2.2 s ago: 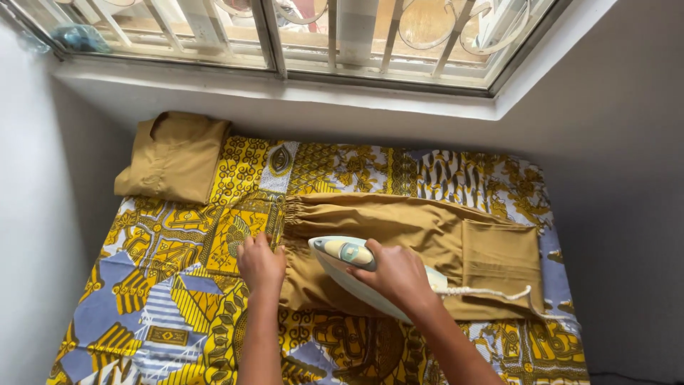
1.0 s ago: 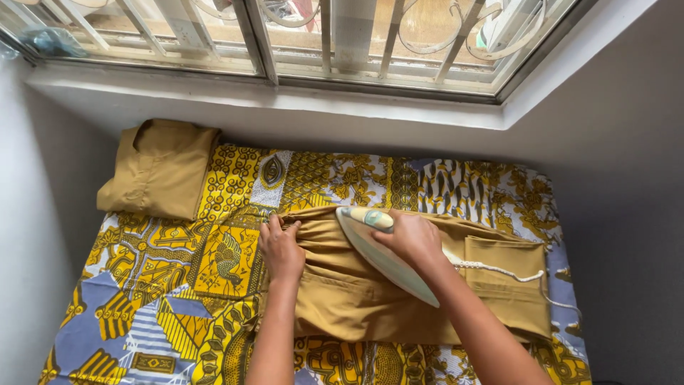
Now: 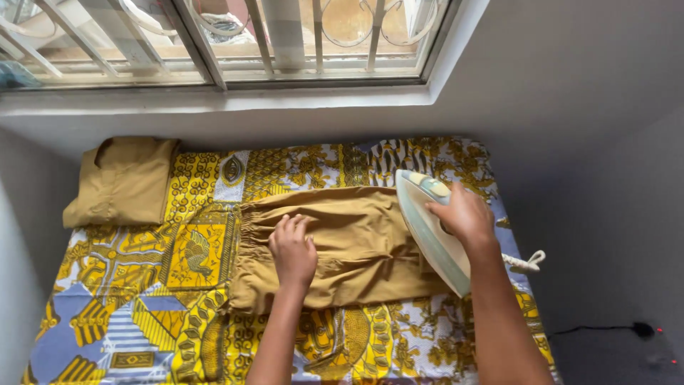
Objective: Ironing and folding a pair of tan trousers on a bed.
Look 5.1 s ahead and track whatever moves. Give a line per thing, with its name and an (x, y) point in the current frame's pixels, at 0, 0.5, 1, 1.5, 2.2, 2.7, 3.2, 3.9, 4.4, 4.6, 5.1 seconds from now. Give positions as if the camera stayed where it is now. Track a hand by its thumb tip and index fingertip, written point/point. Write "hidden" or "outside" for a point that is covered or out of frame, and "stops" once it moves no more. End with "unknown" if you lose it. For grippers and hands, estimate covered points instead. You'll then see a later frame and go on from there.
white and teal iron: (434, 227) (452, 263) (397, 250) (447, 258) (450, 254) (483, 243) (472, 230) (494, 264) (505, 169) (499, 128) (473, 123)
left hand: (308, 238)/(305, 222) (388, 248)/(376, 224) (362, 256)/(353, 230) (381, 242)/(373, 222) (395, 248)/(397, 242) (404, 238)/(409, 224) (426, 243)/(423, 219) (412, 253)/(425, 219) (473, 214)/(474, 203) (509, 172)/(501, 154) (485, 165)/(477, 145)
right hand: (427, 209)/(452, 199) (441, 242)/(455, 232) (386, 228)/(401, 210) (438, 237)/(448, 216) (443, 235)/(457, 215) (477, 223)/(491, 204) (471, 206)/(487, 191) (492, 252)/(505, 229) (506, 182)/(521, 169) (497, 159)/(515, 148) (470, 153)/(488, 142)

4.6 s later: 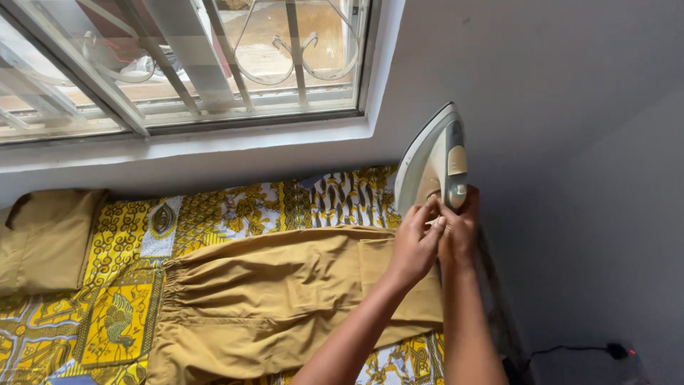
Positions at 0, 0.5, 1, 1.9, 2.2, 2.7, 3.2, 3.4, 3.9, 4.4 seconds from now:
white and teal iron: (436, 166) (418, 155) (422, 169) stops
tan trousers: (296, 302) (296, 302) (296, 302) (293, 299) (262, 306) (259, 302) (265, 298) (268, 298) (263, 300) (322, 298)
left hand: (442, 219)/(436, 197) (425, 205)/(418, 182) (394, 250)/(394, 231) (367, 276)/(367, 268) (282, 286)/(321, 275) (260, 292)/(273, 298) (291, 295)/(295, 291) (292, 296)/(284, 285) (285, 297)/(277, 283) (343, 298)/(335, 283)
right hand: (437, 199)/(454, 187) (416, 187)/(434, 175) (423, 221)/(445, 195) (389, 267)/(401, 253) (301, 285)/(310, 270) (260, 307)/(272, 286) (347, 285)/(364, 268) (352, 278)/(368, 266) (338, 277)/(356, 266) (404, 281)/(416, 264)

